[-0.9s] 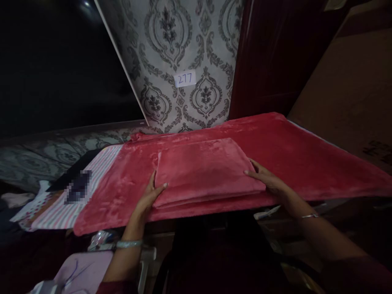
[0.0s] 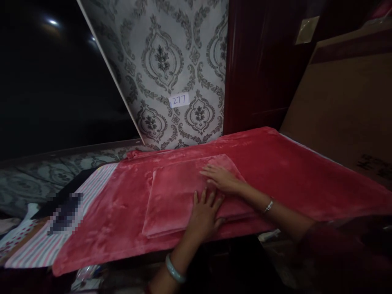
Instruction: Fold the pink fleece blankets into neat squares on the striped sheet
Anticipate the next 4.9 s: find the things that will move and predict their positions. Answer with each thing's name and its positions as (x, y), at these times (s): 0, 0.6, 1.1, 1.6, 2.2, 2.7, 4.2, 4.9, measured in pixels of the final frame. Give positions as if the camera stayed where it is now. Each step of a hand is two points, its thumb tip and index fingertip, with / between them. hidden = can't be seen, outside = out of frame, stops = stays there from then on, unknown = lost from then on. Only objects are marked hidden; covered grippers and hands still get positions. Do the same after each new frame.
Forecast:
left hand: (226, 219)/(224, 195) (223, 219)/(224, 197) (186, 185)/(182, 175) (187, 195)/(181, 182) (199, 203)/(198, 188) (200, 206)/(199, 189) (178, 185)/(173, 175) (167, 205)/(161, 194)
right hand: (209, 181)/(200, 174) (219, 162)/(217, 158) (187, 176)/(180, 167) (216, 161)/(218, 156) (207, 195)/(204, 182) (226, 178)/(224, 164) (192, 197)/(185, 188) (190, 195)/(184, 185)

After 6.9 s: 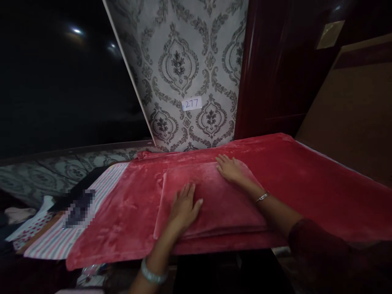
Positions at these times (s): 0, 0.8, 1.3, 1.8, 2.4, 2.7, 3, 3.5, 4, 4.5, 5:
left hand: (199, 199)/(194, 185) (187, 171)/(183, 170) (189, 185)/(182, 176) (186, 190)/(182, 179) (191, 189)/(185, 179) (208, 215)/(207, 196) (207, 214)/(206, 196) (195, 229)/(208, 212) (163, 232)/(176, 210) (177, 224)/(180, 203) (221, 213)/(211, 194)
right hand: (218, 166)/(215, 158) (208, 174)/(206, 167) (210, 174)/(208, 167) (188, 188)/(182, 179) (225, 189)/(225, 177) (241, 199)/(239, 185) (243, 198)/(240, 186) (264, 225)/(246, 204) (272, 220)/(250, 203) (261, 220)/(249, 204) (224, 210)/(217, 195)

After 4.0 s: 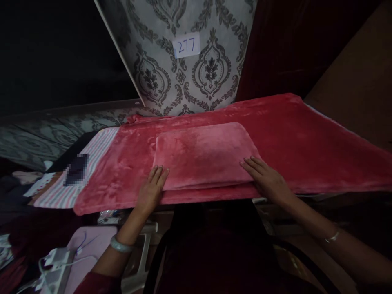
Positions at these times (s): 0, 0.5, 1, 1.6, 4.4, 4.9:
folded pink fleece blanket: (206, 155) (206, 155) (206, 155) (206, 155) (227, 134) (239, 142)
left hand: (156, 188)/(168, 171) (167, 181)/(170, 164) (210, 172)/(202, 156) (186, 127)/(180, 121) (168, 123)/(166, 122) (199, 146)/(199, 145)
right hand: (257, 177)/(239, 163) (247, 176)/(238, 163) (214, 169)/(208, 156) (208, 127)/(208, 121) (283, 110)/(277, 114) unknown

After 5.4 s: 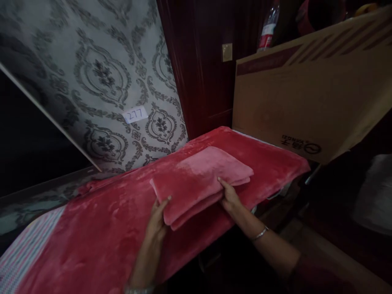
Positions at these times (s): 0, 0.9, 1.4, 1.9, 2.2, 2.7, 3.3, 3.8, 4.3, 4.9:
folded pink fleece blanket: (199, 181) (212, 204) (206, 174) (205, 184) (205, 181) (271, 159) outside outside hidden hidden
right hand: (217, 179)/(216, 178) (239, 191)/(241, 178) (227, 154)/(223, 148) (227, 159)/(228, 152) (226, 161)/(226, 149) (351, 135)/(347, 100) unknown

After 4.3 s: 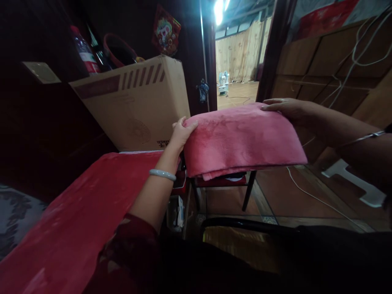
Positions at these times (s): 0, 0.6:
folded pink fleece blanket: (243, 139) (230, 151)
left hand: (197, 122)/(188, 116) (199, 163)/(200, 140)

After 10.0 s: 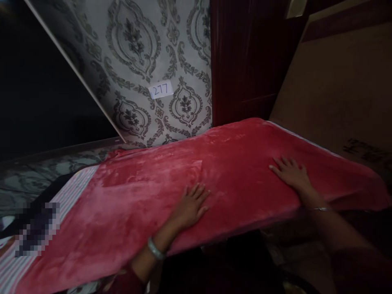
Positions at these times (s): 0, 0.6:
left hand: (206, 207)/(209, 192) (171, 183)/(171, 173)
right hand: (269, 166)/(271, 159) (263, 159)/(263, 153)

